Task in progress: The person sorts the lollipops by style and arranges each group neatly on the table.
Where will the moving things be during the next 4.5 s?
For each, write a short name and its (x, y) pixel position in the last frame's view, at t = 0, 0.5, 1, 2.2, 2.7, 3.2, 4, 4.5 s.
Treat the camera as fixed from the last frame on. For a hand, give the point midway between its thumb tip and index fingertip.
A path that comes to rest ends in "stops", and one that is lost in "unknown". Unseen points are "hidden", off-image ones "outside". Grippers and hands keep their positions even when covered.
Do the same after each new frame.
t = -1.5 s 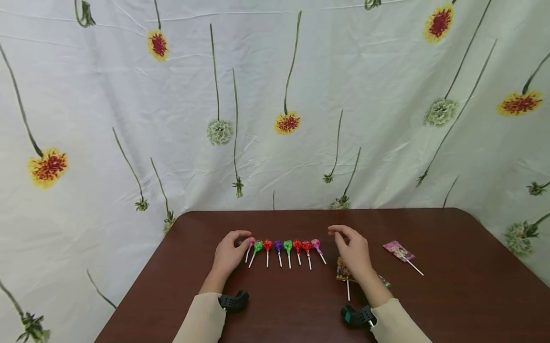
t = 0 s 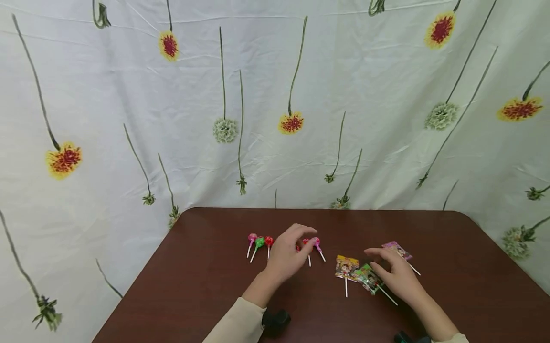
lollipop in flat orange cartoon packet: (346, 268) (346, 268) (347, 268) (348, 274) (348, 277) (349, 276) (346, 278) (336, 280)
left hand: (305, 236) (335, 259) (336, 263) (335, 270) (335, 269) (339, 276) (338, 276) (327, 279)
right hand: (356, 256) (356, 268) (355, 274) (351, 275) stops

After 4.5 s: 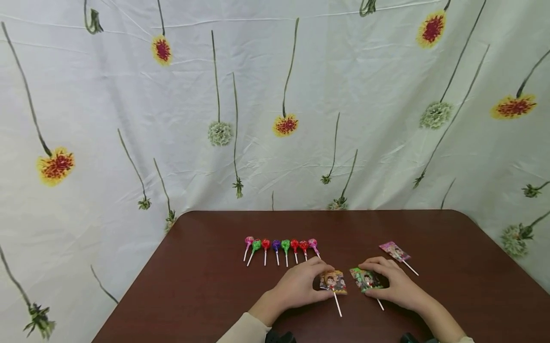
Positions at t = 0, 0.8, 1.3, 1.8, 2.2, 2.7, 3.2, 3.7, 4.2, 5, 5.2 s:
lollipop in flat orange cartoon packet: (333, 282) (278, 283) (251, 281) stops
lollipop in flat green cartoon packet: (367, 280) (366, 280) (366, 279) (366, 280) (365, 280) (365, 278) (366, 279) (366, 280) (365, 279) (336, 271) (321, 270)
left hand: (324, 282) (269, 282) (243, 280) stops
right hand: (349, 277) (348, 278) (349, 278) (348, 279) (348, 278) (348, 277) (347, 279) (347, 280) (346, 279) (318, 271) (305, 270)

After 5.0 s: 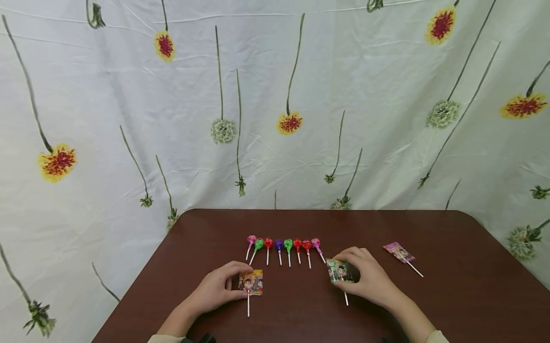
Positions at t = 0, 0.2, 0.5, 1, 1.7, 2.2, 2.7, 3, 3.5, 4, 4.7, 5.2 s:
lollipop in flat green cartoon packet: (339, 272) (325, 271) (309, 276) (286, 279) (272, 281) stops
right hand: (321, 271) (308, 270) (292, 276) (269, 280) (256, 281) (255, 280) (254, 278) (257, 277) (279, 260) (319, 243) (365, 240) (380, 246)

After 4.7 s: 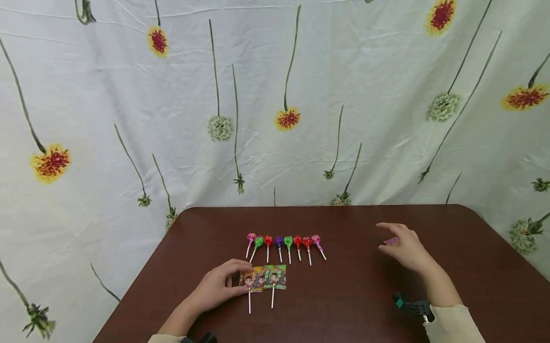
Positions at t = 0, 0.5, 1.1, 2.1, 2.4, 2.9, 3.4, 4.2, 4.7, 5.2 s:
lollipop in flat pink cartoon packet: (393, 243) (397, 246) (398, 248) (388, 251) (388, 251) (388, 251) (387, 251) (374, 240) (347, 241) (322, 254)
right hand: (366, 236) (380, 242) (385, 246) (373, 251) (372, 251) (370, 252) (371, 252) (357, 238) (332, 237) (306, 251)

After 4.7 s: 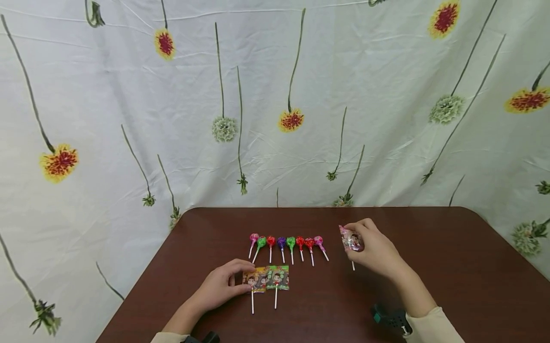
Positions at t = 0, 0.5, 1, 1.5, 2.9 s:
lollipop in flat pink cartoon packet: (351, 241) (326, 254) (307, 271) (302, 281) (298, 279)
right hand: (335, 238) (309, 252) (292, 270) (288, 281) (285, 280)

